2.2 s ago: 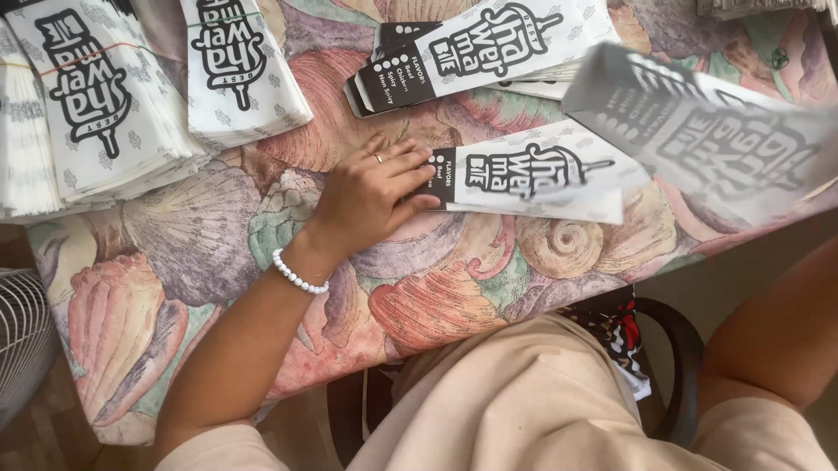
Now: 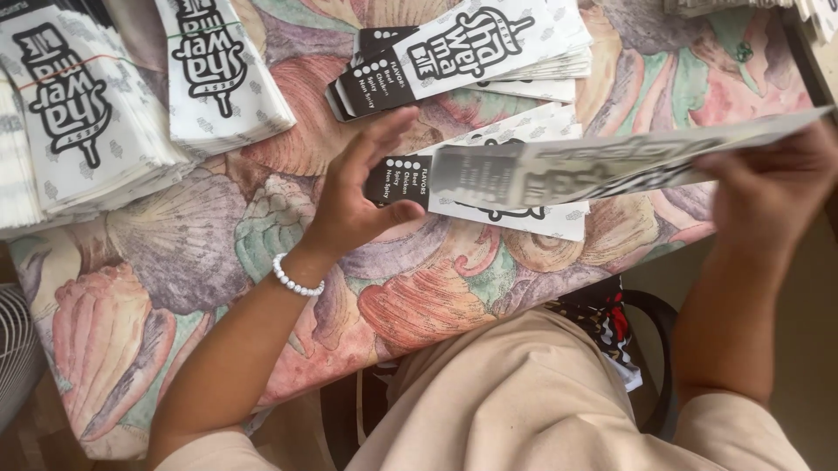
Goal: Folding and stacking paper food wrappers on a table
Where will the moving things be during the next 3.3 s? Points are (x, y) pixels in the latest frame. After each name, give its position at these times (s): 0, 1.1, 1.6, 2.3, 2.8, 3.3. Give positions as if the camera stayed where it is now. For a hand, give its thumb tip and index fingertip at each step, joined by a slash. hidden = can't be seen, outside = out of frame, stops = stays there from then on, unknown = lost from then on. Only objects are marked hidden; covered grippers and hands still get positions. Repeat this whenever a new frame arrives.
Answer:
white printed paper wrapper: (609, 167) hidden (538, 194) (504, 173) (493, 190) (493, 190)
left hand: (423, 211)/(412, 119) (392, 182)/(409, 184) (427, 193)/(424, 141) (438, 228)/(429, 177) (435, 211)/(456, 182) (424, 197)/(423, 148)

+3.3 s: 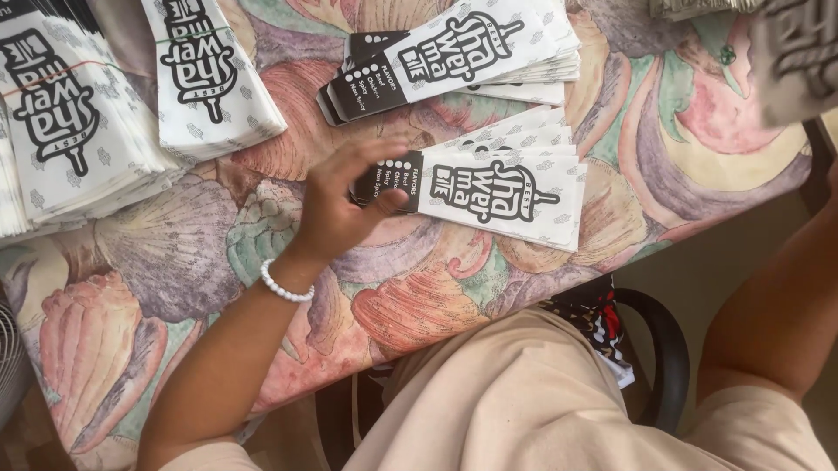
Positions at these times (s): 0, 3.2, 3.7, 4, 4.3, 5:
white printed paper wrapper: hidden hidden hidden hidden (715, 89) (525, 198)
left hand: (413, 203)/(411, 154) (445, 233)/(445, 187) (434, 222)/(438, 193) (431, 216)/(436, 191) (404, 198)/(405, 122) (418, 186)/(420, 175)

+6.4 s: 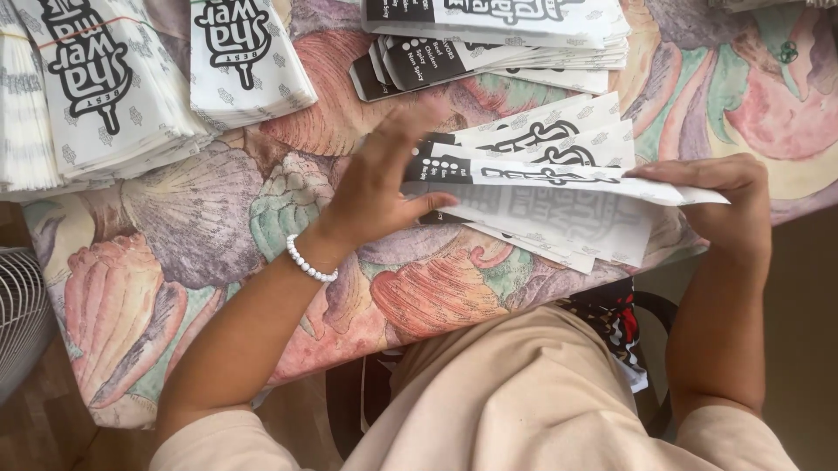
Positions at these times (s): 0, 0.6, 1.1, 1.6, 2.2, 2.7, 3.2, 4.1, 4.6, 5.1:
white printed paper wrapper: (550, 186) (553, 166) (531, 174) (531, 174) hidden hidden hidden hidden hidden hidden
white printed paper wrapper: hidden hidden hidden outside (547, 209) (564, 180) (544, 188) (551, 171) hidden hidden
white printed paper wrapper: hidden hidden hidden hidden hidden hidden hidden hidden (557, 170) (536, 191)
left hand: (460, 199)/(446, 131) (463, 215)/(440, 182) (471, 211)/(488, 170) (476, 214)/(473, 158) (452, 182)/(465, 167) (437, 149)/(450, 138) (435, 157)/(433, 150) (457, 192)/(447, 115) (458, 205)/(461, 169) (457, 202)/(463, 162)
right hand: (651, 190)/(652, 175) (662, 206)/(618, 188) outside outside (592, 237)/(599, 190) (630, 166)/(647, 147) (647, 154)/(665, 143) (660, 165)/(653, 161) unknown

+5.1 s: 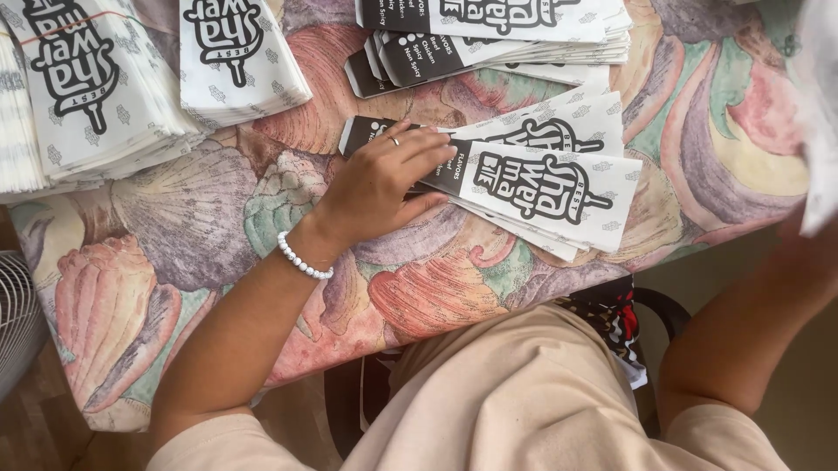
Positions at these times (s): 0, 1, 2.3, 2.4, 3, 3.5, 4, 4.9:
white printed paper wrapper: hidden hidden (575, 207) (547, 225) (547, 192) (663, 181) (593, 174) (545, 185)
left hand: (451, 198)/(456, 157) (455, 194)/(481, 181) (453, 201)/(458, 152) (448, 190)/(459, 175) (439, 168)/(426, 134) (416, 186)/(428, 169) (425, 163)/(435, 156) (465, 206)/(480, 164)

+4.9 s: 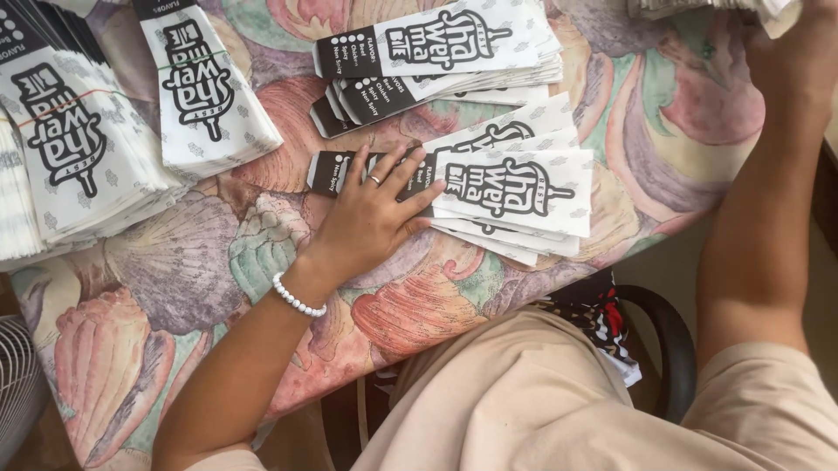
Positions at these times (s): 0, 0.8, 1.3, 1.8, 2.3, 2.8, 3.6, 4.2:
white printed paper wrapper: hidden (759, 74) (507, 218) (513, 195) (647, 170) (546, 177) (483, 198) (483, 198)
left hand: (434, 222)/(443, 183) (411, 208)/(411, 169) (408, 211)/(418, 200) (390, 184)/(387, 167) (372, 180)/(382, 180) (380, 180)/(388, 168) (429, 215)/(439, 175) (426, 218)/(437, 170)
right hand: (744, 23)/outside (764, 120)/(798, 113) (610, 210)/(628, 171) (608, 151)/(622, 137) (786, 131)/(799, 127) (715, 122)/(714, 108) (737, 14)/outside unknown

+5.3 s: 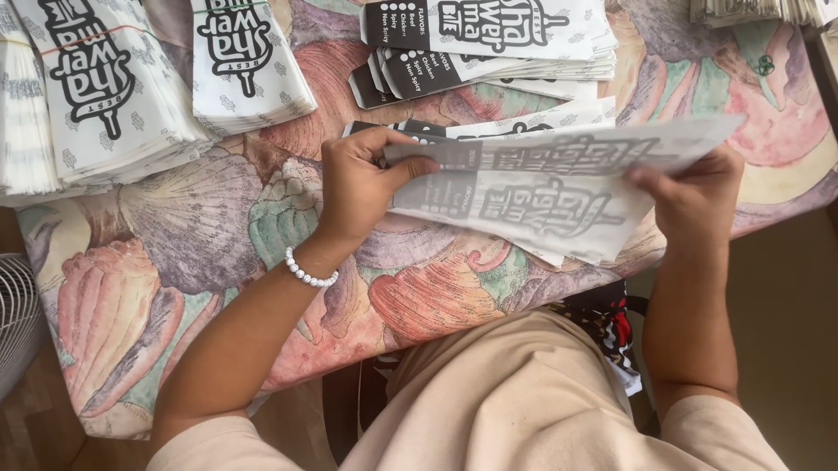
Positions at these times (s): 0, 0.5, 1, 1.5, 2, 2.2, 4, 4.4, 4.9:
white printed paper wrapper: (543, 181) (553, 184) (608, 180) (561, 186) (577, 148) (531, 160) (517, 176) hidden hidden
white printed paper wrapper: hidden hidden hidden hidden hidden hidden (666, 122) (554, 173) (530, 171)
left hand: (438, 162)/(424, 145) (423, 153)/(417, 142) (397, 193)/(421, 121) (426, 163)/(428, 158) (406, 138)/(417, 133) (473, 221)/(480, 140) (437, 170)/(434, 97) (435, 151)/(438, 139) (441, 155)/(421, 147)
right hand: (629, 180)/(647, 151) (672, 153)/(686, 143) (721, 166)/(741, 144) (729, 162)/(743, 140) (648, 167)/(629, 156) (641, 194)/(590, 141) (788, 128)/(830, 110) (680, 168)/(674, 111) (653, 147)/(656, 147)

